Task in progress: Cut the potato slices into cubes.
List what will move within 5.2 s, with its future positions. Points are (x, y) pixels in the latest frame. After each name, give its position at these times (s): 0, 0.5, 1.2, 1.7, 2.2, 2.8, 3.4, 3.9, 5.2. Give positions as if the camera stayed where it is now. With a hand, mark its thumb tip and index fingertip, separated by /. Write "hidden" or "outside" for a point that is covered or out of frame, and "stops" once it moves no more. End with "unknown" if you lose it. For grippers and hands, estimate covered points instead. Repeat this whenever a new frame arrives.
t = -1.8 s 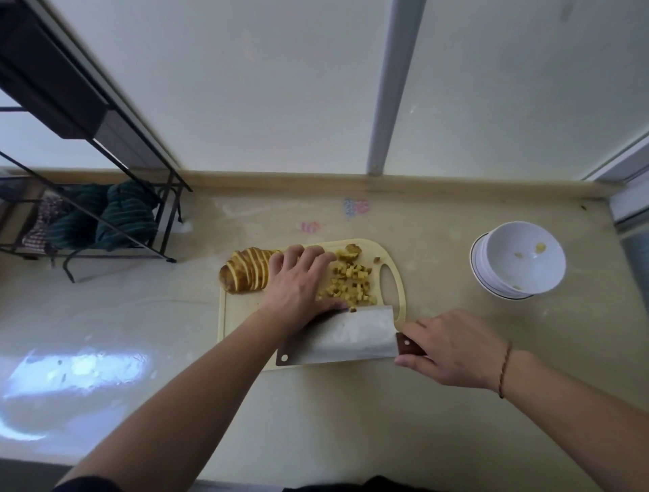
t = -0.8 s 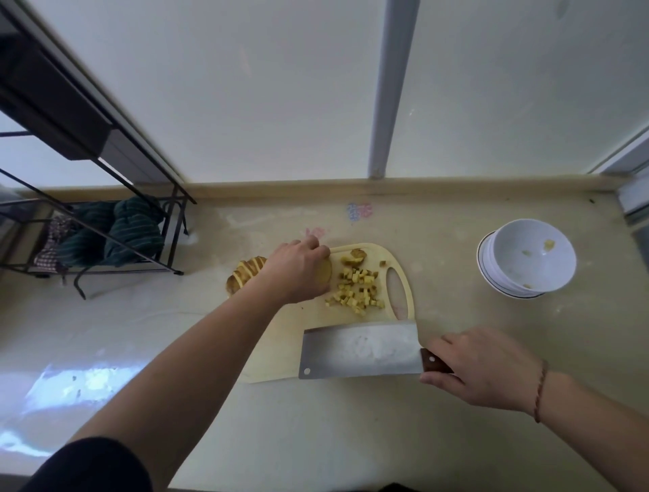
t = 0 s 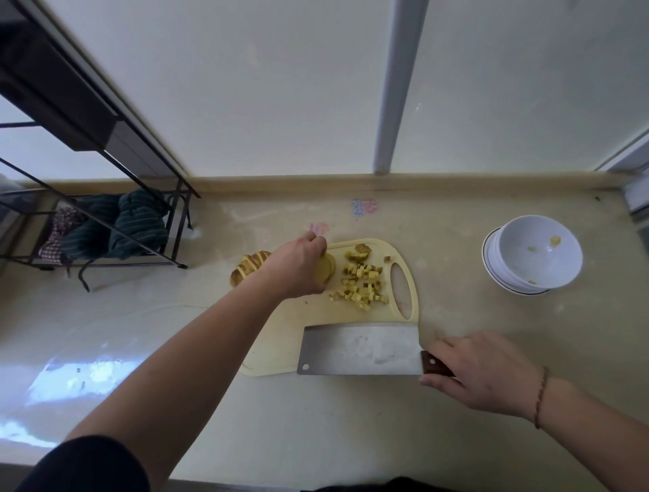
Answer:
cleaver with wooden handle: (383, 349) (382, 349) (383, 337) (375, 335) (396, 306) (368, 343) (363, 342) (369, 344) (362, 346)
small stack of potato slices: (323, 268) (325, 268) (296, 343) (293, 346) (305, 342) (323, 335) (324, 331) (328, 336) (328, 338)
left hand: (324, 285)/(322, 255) (329, 281)/(328, 248) (294, 359)/(290, 324) (308, 358)/(285, 326) (321, 352)/(300, 323) (335, 345)/(330, 334) (332, 343)/(327, 332) stops
right hand: (437, 388)/(424, 353) (444, 391)/(422, 354) (424, 351)/(444, 373) (409, 352)/(430, 379) (427, 314)/(449, 341) (400, 360)/(424, 371) (400, 357)/(423, 366) (409, 369)/(429, 369) (402, 367)/(425, 377)

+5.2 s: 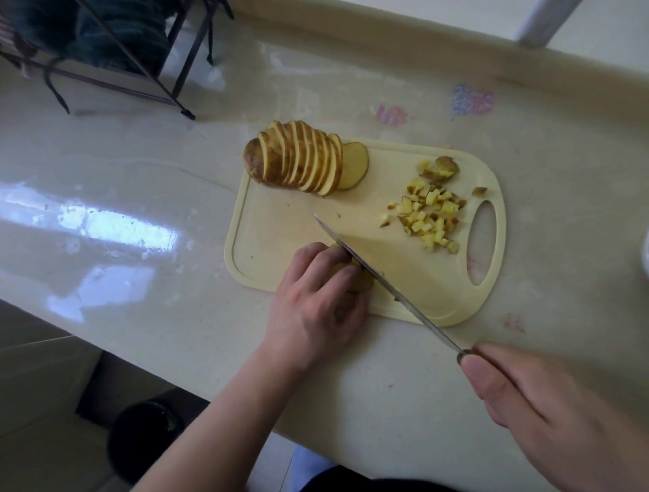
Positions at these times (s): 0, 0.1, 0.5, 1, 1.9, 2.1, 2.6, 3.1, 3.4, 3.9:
cleaver with wooden handle: (408, 303) (404, 300) (398, 273) (395, 301) (368, 263) (375, 272) (390, 308) (377, 281) (370, 296) (345, 272)
small stack of potato slices: (355, 272) (356, 273) (353, 270) (357, 278) (354, 275) (352, 271) (357, 283) (349, 274) (351, 286) hidden
left hand: (357, 280)/(351, 264) (358, 280)/(352, 263) (357, 280)/(346, 269) (356, 281)/(347, 267) (356, 281)/(346, 275) (350, 281)/(339, 280) (349, 281)/(342, 277) (349, 284)/(339, 282) stops
right hand: (473, 364)/(489, 380) (467, 355)/(476, 373) (451, 314)/(478, 351) (458, 355)/(473, 379) (417, 294)/(440, 337) (425, 315)/(454, 351) (449, 357)/(468, 383) (427, 321)/(457, 357) (428, 344)/(453, 368) (390, 299)/(423, 345)

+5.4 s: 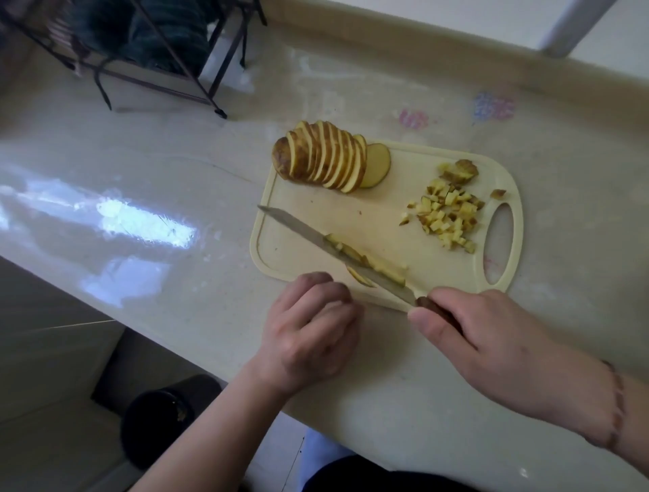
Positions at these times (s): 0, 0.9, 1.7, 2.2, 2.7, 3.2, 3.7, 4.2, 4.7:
cleaver with wooden handle: (365, 270) (378, 332) (523, 293) (515, 281) (527, 274) (547, 264) (575, 257) (507, 266) (463, 268)
small stack of potato slices: (363, 267) (375, 270) (373, 264) (373, 264) (380, 264) (391, 266) (405, 269) (422, 272) hidden
left hand: (349, 301)/(350, 301) (364, 279)/(372, 247) (345, 278)/(334, 265) (350, 283)/(342, 291) (364, 290)/(365, 285) (407, 269)/(406, 277) (440, 218)/(448, 215) (411, 203)/(422, 196) (477, 231)/(471, 198)
right hand: (415, 307)/(445, 337) (417, 370)/(459, 374) (604, 371)/(596, 375) (585, 347)/(580, 367) (588, 344)/(596, 364) (603, 342)/(627, 361) (638, 342)/outside (548, 338)/(575, 341) (500, 330)/(529, 331)

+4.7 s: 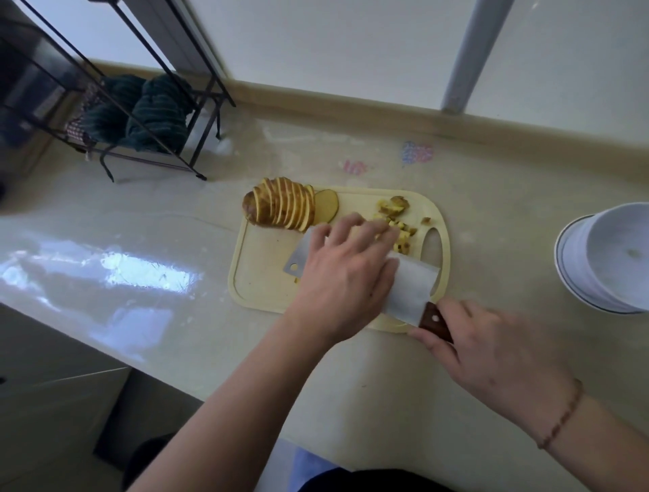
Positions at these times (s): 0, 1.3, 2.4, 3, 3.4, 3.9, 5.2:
cleaver with wooden handle: (390, 284) (409, 280) (411, 282) (407, 284) (408, 288) (408, 291) (385, 295)
small stack of potato slices: hidden (324, 285) (333, 287) (331, 278) (326, 271) (335, 269) (324, 265)
left hand: (391, 254)/(390, 228) (304, 291)/(302, 286) (328, 297)/(329, 277) (323, 285)/(330, 268) (325, 280)/(327, 258) (323, 270)/(333, 256) (305, 284)/(302, 254)
right hand: (417, 330)/(450, 331) (449, 331)/(457, 349) (451, 332)/(462, 350) (446, 335)/(456, 349) (446, 339)/(456, 354) (448, 342)/(455, 354) (417, 347)/(426, 371)

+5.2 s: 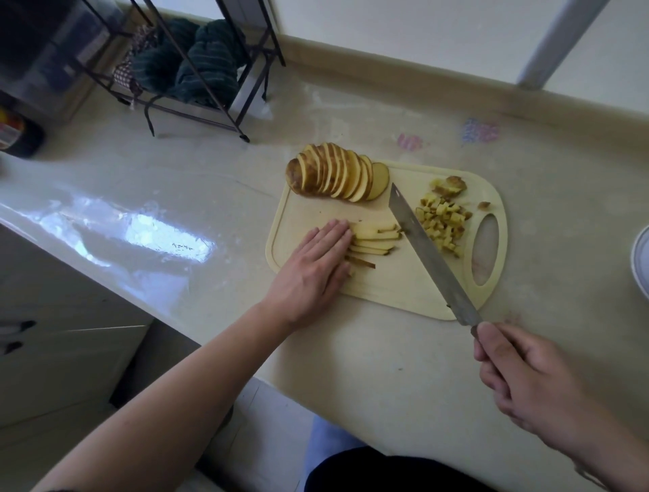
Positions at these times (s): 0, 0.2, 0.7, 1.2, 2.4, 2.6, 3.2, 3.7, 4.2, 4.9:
cleaver with wooden handle: (445, 277) (449, 276) (456, 279) (452, 285) (421, 290) (422, 291) (421, 291) (424, 291) (417, 284) (421, 279)
small stack of potato slices: (368, 241) (371, 242) (383, 236) (387, 239) (349, 254) (349, 254) (351, 252) (350, 251) (360, 255) (365, 261)
left hand: (348, 259)/(345, 228) (364, 266)/(361, 218) (366, 264)/(383, 242) (378, 255)/(377, 247) (316, 257)/(319, 250) (321, 259)/(322, 248) (341, 237)/(336, 228) (352, 269)/(348, 227) (363, 271)/(360, 228) (350, 242)/(358, 234)
right hand: (487, 334)/(478, 361) (494, 334)/(483, 358) (504, 341)/(490, 366) (500, 353)/(489, 376) (458, 352)/(451, 376) (463, 355)/(456, 377) (465, 355)/(459, 379) (467, 348)/(461, 376) (453, 333)/(449, 372) (462, 334)/(456, 360)

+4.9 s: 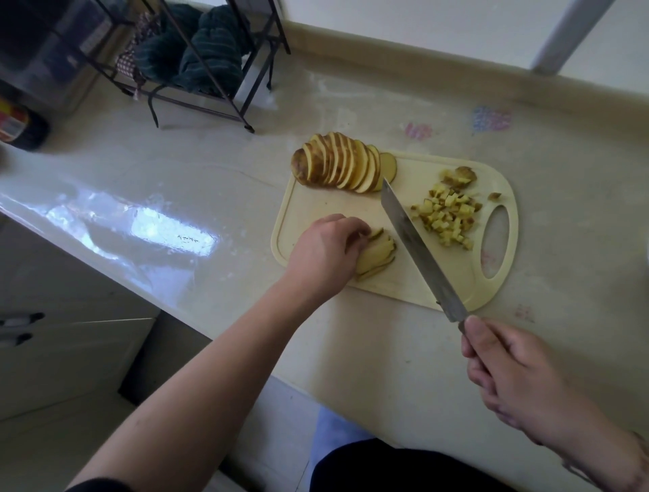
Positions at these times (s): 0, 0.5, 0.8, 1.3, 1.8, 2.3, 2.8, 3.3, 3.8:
cleaver with wooden handle: (431, 271) (420, 283) (424, 278) (435, 268) (429, 277) (421, 263) (431, 268) (428, 287) (442, 263)
small stack of potato slices: (372, 254) (370, 256) (378, 251) (385, 247) (392, 244) (389, 246) (386, 249) hidden hidden
left hand: (357, 233)/(365, 226) (373, 281)/(361, 237) (380, 273)/(364, 237) (398, 262)/(378, 225) (389, 253)/(388, 242) (391, 253)/(388, 245) (386, 258)/(379, 249) (384, 256)/(380, 247) (385, 259)/(377, 251)
right hand: (474, 326)/(465, 353) (467, 334)/(465, 364) (466, 326)/(466, 361) (476, 317)/(473, 353) (472, 323)/(471, 357) (463, 308)/(461, 340) (479, 312)/(489, 347) (478, 340)/(482, 366) (488, 302)/(489, 338)

